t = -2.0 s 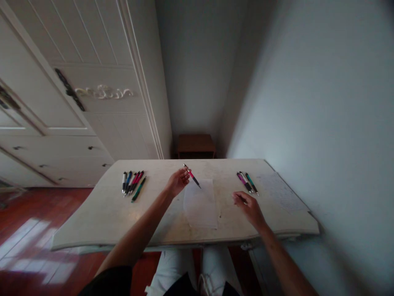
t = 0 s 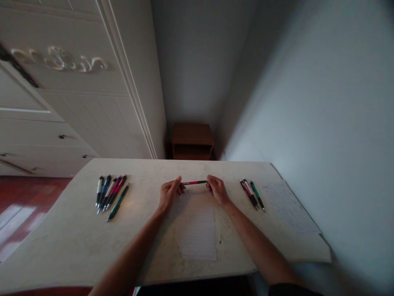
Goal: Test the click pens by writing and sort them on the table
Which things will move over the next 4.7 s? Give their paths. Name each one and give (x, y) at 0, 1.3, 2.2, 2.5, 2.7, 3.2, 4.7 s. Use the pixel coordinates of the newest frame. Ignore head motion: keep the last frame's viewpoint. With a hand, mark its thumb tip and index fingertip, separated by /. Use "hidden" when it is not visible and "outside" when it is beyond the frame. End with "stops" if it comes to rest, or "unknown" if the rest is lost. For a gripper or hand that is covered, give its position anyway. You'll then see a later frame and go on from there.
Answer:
pink click pen with black grip: (195, 183) (194, 189) stops
left hand: (180, 178)/(180, 194) (186, 190)/(184, 197) (186, 188)/(180, 199) (192, 195)/(187, 188) (189, 192)/(186, 188) (186, 192)/(185, 195) (185, 191)/(184, 189)
right hand: (209, 176)/(209, 187) (209, 184)/(209, 193) (207, 185)/(208, 193) (211, 181)/(213, 192) (210, 182)/(211, 191) stops

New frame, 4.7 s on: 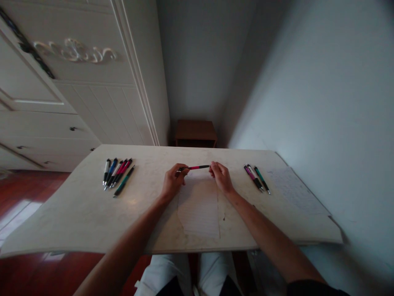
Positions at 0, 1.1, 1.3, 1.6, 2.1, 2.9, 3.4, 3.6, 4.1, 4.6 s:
pink click pen with black grip: (195, 168) (194, 175) (192, 175) (191, 176) (194, 174) (192, 175) (189, 170) (188, 169) (189, 169) (194, 173)
small metal pen tip cone: hidden hidden hidden hidden hidden hidden (206, 175) (205, 181) (205, 185) (205, 185)
left hand: (188, 169)/(187, 169) (199, 176)/(199, 174) (199, 176)/(199, 174) (196, 176)/(198, 176) (196, 174)/(197, 175) (197, 176)/(198, 176) (191, 171)/(194, 168) (187, 170)/(193, 166) (187, 171)/(193, 166) (195, 174)/(199, 169)
right hand: (212, 163)/(211, 172) (206, 170)/(205, 179) (204, 171)/(205, 179) (203, 173)/(203, 180) (200, 176)/(200, 169) (203, 172)/(205, 179) (207, 171)/(205, 172) (206, 174)/(202, 176) (207, 171)/(203, 170) (202, 176)/(200, 177)

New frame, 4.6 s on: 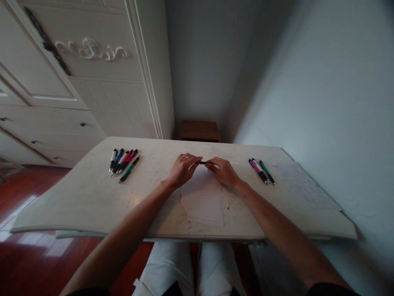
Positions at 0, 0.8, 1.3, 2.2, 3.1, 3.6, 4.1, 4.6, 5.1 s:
left hand: (199, 164)/(202, 159) (196, 163)/(196, 163) (196, 164)/(194, 171) (193, 155)/(189, 162) (194, 154)/(191, 163) (199, 160)/(198, 154) (201, 160)/(202, 160) (202, 157)/(195, 157) (200, 156)/(197, 150)
right hand: (206, 165)/(204, 167) (210, 165)/(208, 167) (210, 168)/(209, 171) (207, 168)/(207, 175) (208, 163)/(206, 157) (209, 162)/(205, 166) (205, 175)/(202, 176) (202, 171)/(202, 170) (206, 163)/(205, 169)

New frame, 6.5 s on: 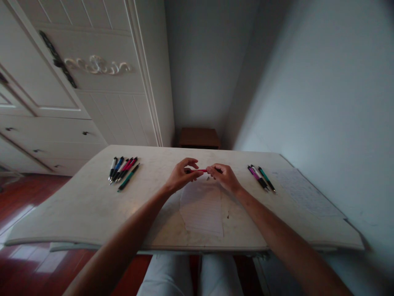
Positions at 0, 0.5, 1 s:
right hand: (207, 169)/(208, 175) (205, 176)/(206, 175) (208, 170)/(209, 173)

